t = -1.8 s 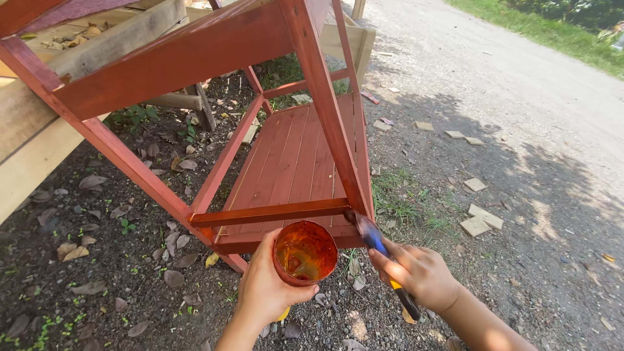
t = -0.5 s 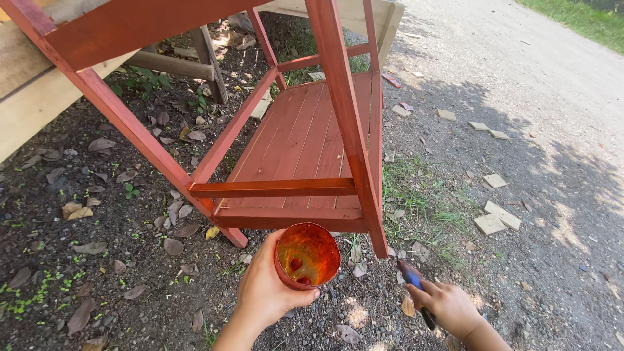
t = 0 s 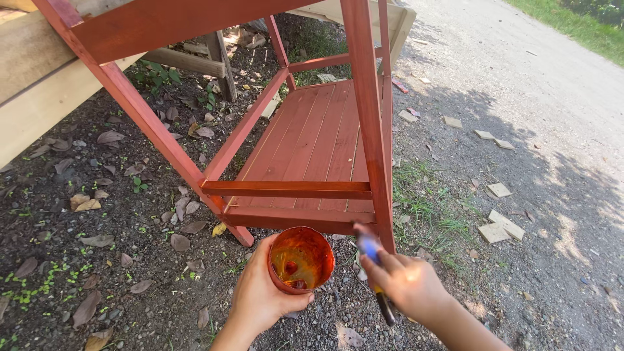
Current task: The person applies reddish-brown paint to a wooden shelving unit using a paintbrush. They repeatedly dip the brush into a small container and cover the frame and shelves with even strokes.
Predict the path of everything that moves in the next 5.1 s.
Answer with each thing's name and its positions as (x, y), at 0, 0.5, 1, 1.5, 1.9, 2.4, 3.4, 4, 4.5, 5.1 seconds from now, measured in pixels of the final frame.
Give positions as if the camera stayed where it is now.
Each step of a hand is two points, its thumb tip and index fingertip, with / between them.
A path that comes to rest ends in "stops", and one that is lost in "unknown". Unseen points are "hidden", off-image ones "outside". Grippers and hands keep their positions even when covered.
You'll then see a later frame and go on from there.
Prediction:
small red paint cup: (301, 260) (266, 262) (253, 256) (218, 258) (221, 253) (200, 255) (202, 240) (201, 244) (192, 245) (188, 245)
paintbrush with yellow and black handle: (372, 265) (349, 241) (361, 242) (349, 241) (330, 236) (268, 224) (298, 226) (271, 214) (232, 214) (251, 248)
left hand: (313, 297)/(282, 236) (279, 294)/(251, 239) (267, 290)/(242, 237) (234, 287)/(202, 242) (236, 284)/(205, 236) (215, 283)/(185, 242) (214, 263)/(184, 226) (213, 268)/(183, 233) (205, 268)/(174, 232) (202, 267)/(171, 230)
right hand: (372, 280)/(361, 257) (372, 266)/(349, 244) (374, 266)/(351, 239) (361, 265)/(339, 240) (345, 260)/(323, 238) (284, 243)/(258, 230) (299, 236)/(286, 223) (269, 224)/(262, 214) (244, 228)/(225, 215) (264, 254)/(242, 249)

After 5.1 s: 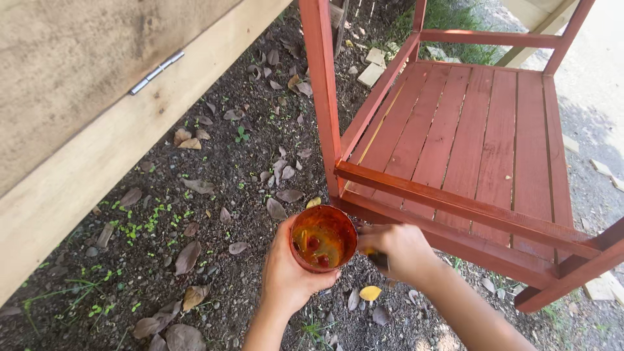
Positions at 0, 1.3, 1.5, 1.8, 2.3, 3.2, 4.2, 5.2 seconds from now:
small red paint cup: (323, 239) (411, 274) (439, 294) (437, 295) (418, 285) (515, 341) (519, 339) outside
paintbrush with yellow and black handle: (369, 250) (533, 287) (541, 309) (578, 320) (545, 306) outside (590, 349) outside
left hand: (337, 270)/(304, 215) (422, 315)/(393, 244) (448, 337)/(419, 258) (448, 344)/(416, 260) (430, 328)/(399, 249) outside/(500, 303) outside/(506, 303) outside/(506, 310)
right hand: (382, 260)/(358, 248) (551, 326)/(520, 280) (541, 342)/(526, 295) outside/(567, 314) (549, 332)/(538, 300) outside outside/(583, 339) outside/(561, 340)

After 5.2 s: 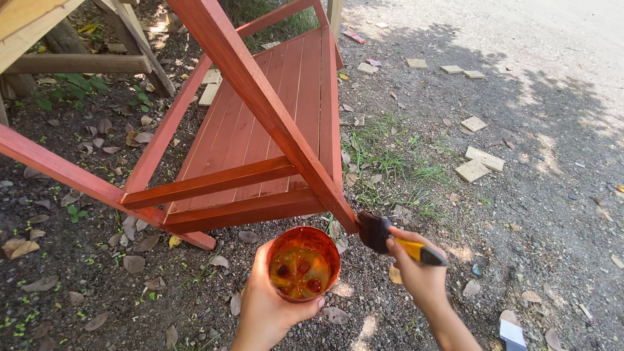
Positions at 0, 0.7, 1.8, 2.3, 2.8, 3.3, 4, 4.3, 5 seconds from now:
small red paint cup: (303, 264) (318, 263) (287, 267) (281, 269) (230, 279) (202, 277) (219, 282) (223, 282) (288, 230)
paintbrush with yellow and black handle: (400, 242) (390, 237) (396, 248) (375, 272) (313, 245) (325, 236) (339, 230) (354, 241) (396, 200)
left hand: (321, 297)/(287, 236) (336, 300)/(303, 238) (307, 302)/(271, 240) (301, 301)/(266, 242) (249, 311)/(214, 258) (216, 312)/(181, 259) (227, 325)/(200, 264) (230, 323)/(202, 260) (303, 269)/(256, 205)
right hand: (390, 243)/(391, 231) (377, 239)/(376, 227) (394, 255)/(390, 244) (370, 279)/(366, 267) (315, 258)/(312, 252) (323, 255)/(323, 251) (335, 253)/(335, 252) (348, 268)/(347, 266) (380, 214)/(378, 213)

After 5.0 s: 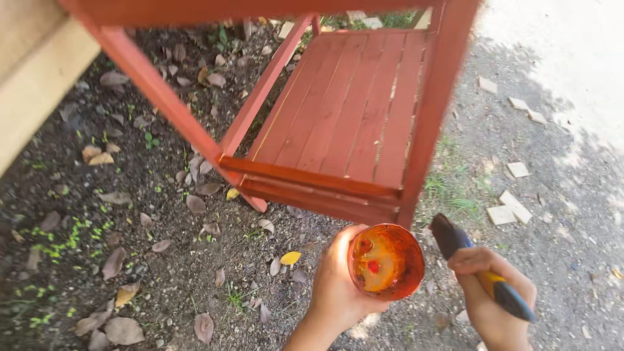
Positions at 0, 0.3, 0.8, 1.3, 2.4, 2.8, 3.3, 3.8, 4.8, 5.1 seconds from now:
small red paint cup: (386, 262) (480, 245) hidden hidden outside outside outside outside outside outside
paintbrush with yellow and black handle: (478, 266) outside hidden hidden outside outside outside outside outside outside
left hand: (391, 298)/(362, 229) (507, 295)/(437, 195) unknown
right hand: (457, 269)/(459, 271) (585, 247)/(601, 248) unknown

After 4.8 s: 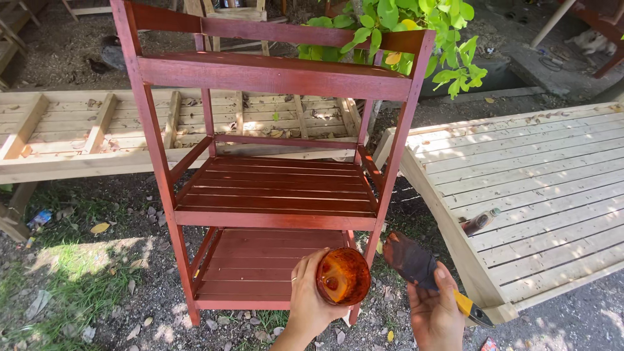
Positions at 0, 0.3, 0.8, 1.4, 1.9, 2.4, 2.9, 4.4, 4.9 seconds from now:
small red paint cup: (343, 277) (340, 269) (348, 267) (364, 222) (378, 178) (369, 189) (355, 205) (206, 322) (194, 322)
paintbrush with yellow and black handle: (439, 280) (445, 289) (456, 303) (472, 252) (475, 177) (396, 186) (367, 203) (237, 328) (231, 326)
left hand: (349, 307)/(325, 251) (343, 300)/(324, 244) (346, 298)/(333, 243) (373, 250)/(348, 200) (390, 204)/(358, 162) (379, 204)/(352, 165) (364, 219)/(339, 187) (218, 335)/(196, 316) (202, 337)/(184, 314)
right hand: (440, 273)/(440, 264) (435, 281)/(449, 271) (445, 289)/(465, 281) (462, 244)/(479, 232) (472, 174)/(472, 159) (383, 189)/(384, 179) (357, 208)/(356, 199) (233, 332)/(232, 319) (223, 327)/(223, 316)

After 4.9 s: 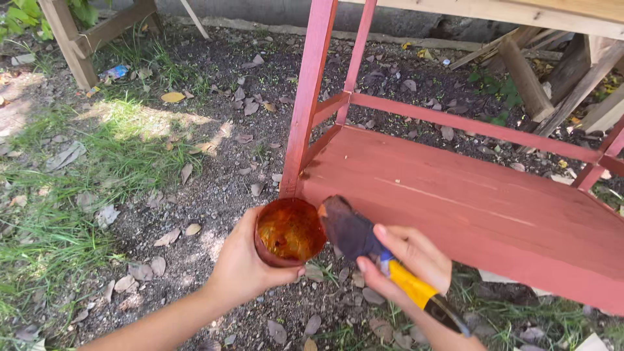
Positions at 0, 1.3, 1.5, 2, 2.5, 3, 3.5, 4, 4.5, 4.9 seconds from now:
small red paint cup: (290, 232) (251, 215) (252, 218) (257, 224) (292, 234) (326, 248) (400, 297) (387, 294) (505, 346) (478, 344)
paintbrush with yellow and black handle: (388, 263) (343, 228) (368, 253) (361, 256) (458, 291) (482, 290) outside (562, 338) outside outside
left hand: (300, 270)/(273, 207) (265, 251)/(240, 194) (264, 256)/(240, 197) (268, 263)/(243, 203) (300, 275)/(276, 207) (332, 289)/(311, 221) (397, 345)/(385, 255) (383, 335)/(373, 249) outside/(486, 294) outside/(451, 296)
right hand: (362, 263)/(375, 230) (331, 227)/(331, 205) (350, 244)/(350, 224) (343, 248)/(344, 228) (436, 273)/(451, 254) (465, 274)/(479, 255) outside (539, 315)/(556, 302) outside outside

